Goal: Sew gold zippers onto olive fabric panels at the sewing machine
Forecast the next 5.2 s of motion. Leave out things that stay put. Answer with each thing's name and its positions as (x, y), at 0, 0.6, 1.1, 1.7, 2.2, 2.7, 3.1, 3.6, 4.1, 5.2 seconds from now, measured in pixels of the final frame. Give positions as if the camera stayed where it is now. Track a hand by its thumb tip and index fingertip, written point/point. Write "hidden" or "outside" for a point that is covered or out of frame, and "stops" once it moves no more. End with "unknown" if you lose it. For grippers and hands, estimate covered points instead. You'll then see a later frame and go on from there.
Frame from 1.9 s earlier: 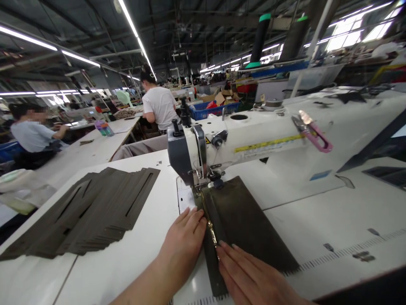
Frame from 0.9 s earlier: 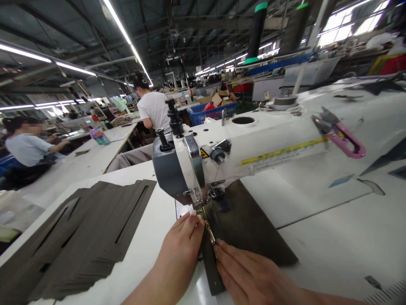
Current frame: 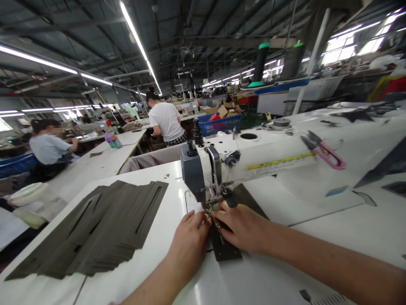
olive fabric panel with gold zipper: (236, 219) (233, 222) (237, 218) (241, 215) (243, 217) (238, 207) (233, 201) (241, 207) (241, 199) (236, 200)
left hand: (206, 231)/(215, 224) (205, 234)/(213, 228) (208, 233)/(220, 222) (210, 233)/(220, 224) (214, 244)/(221, 236) (210, 230)/(217, 223) (209, 225)/(206, 224) (208, 230)/(214, 229) (205, 217)/(210, 217) (208, 216)/(212, 217)
right hand: (219, 224)/(215, 222) (215, 217)/(213, 215) (217, 208)/(222, 209) (219, 202)/(222, 202) (232, 255)/(217, 238) (227, 238)/(213, 224) (220, 215)/(222, 225) (227, 233)/(215, 225) (222, 215)/(212, 214) (217, 210)/(213, 218)

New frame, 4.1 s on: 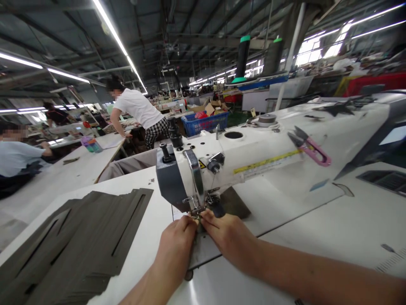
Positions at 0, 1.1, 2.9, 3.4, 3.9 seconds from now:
olive fabric panel with gold zipper: (230, 205) (225, 207) (244, 252) (250, 234) (248, 247)
left hand: (192, 229)/(198, 229) (195, 229)/(200, 228) (197, 278)/(219, 295) (246, 276)/(260, 268) (202, 255)/(209, 248)
right hand: (210, 227)/(200, 225) (206, 219)/(201, 229) unknown

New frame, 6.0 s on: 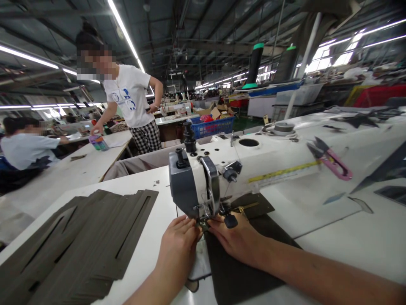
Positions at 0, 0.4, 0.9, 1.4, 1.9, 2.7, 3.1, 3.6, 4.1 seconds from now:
olive fabric panel with gold zipper: (247, 254) (248, 254) (245, 252) (244, 253) (248, 260) (255, 253) (252, 254) (254, 248) (253, 250)
right hand: (212, 226)/(208, 232) (212, 227)/(208, 232) (234, 204)/(228, 221) (228, 197)/(231, 215) (227, 198)/(230, 215) (220, 231)/(212, 230) (218, 229)/(208, 228) (219, 227)/(207, 227) (215, 230)/(207, 224)

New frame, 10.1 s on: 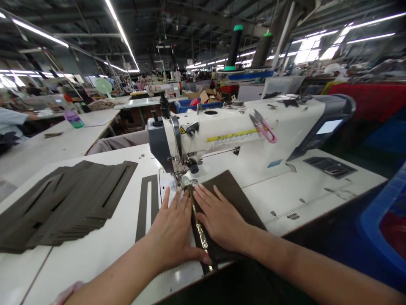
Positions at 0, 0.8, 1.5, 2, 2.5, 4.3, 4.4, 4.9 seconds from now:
olive fabric panel with gold zipper: (222, 215) (222, 219) (219, 218) (218, 230) (222, 227) (219, 206) (215, 210) (219, 222)
slotted olive fabric strip: (148, 208) (148, 208) (162, 242) (165, 258) (195, 242) (184, 220) (183, 225) (192, 234)
left hand: (216, 266)/(194, 199) (208, 254)/(206, 224) (154, 280)/(161, 245) (143, 231)/(160, 221) (175, 214)/(185, 205) unknown
right hand: (207, 204)/(200, 189) (210, 220)/(200, 201) (200, 211)/(188, 195) (195, 220)/(186, 200) (197, 222)/(184, 203) (196, 212)/(189, 192) (197, 215)/(191, 192) (198, 220)/(183, 203)

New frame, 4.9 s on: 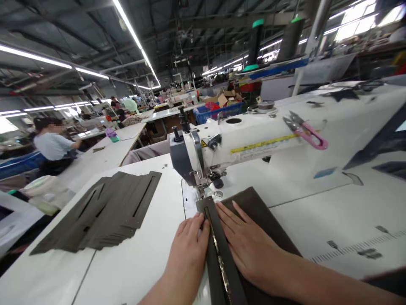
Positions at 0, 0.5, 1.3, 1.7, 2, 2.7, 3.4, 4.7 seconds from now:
olive fabric panel with gold zipper: (252, 246) (243, 223) (242, 218) (241, 220) (239, 213) (243, 217) (240, 203) (230, 195)
slotted olive fabric strip: (219, 254) (216, 233) (216, 230) (215, 232) (215, 224) (212, 223) (211, 207) (204, 199)
left hand: (203, 235)/(210, 224) (201, 214)/(209, 206) (201, 212)/(209, 206) (202, 209)/(209, 203) (201, 207)/(207, 202) (204, 231)/(212, 222) (204, 213)/(209, 209) (199, 217)/(201, 224)
right hand: (226, 239)/(207, 218) (223, 220)/(206, 201) (223, 218)/(205, 200) (221, 216)/(206, 199) (218, 210)/(205, 195) (229, 269)/(218, 265) (221, 235)/(214, 239) (209, 196)/(207, 200)

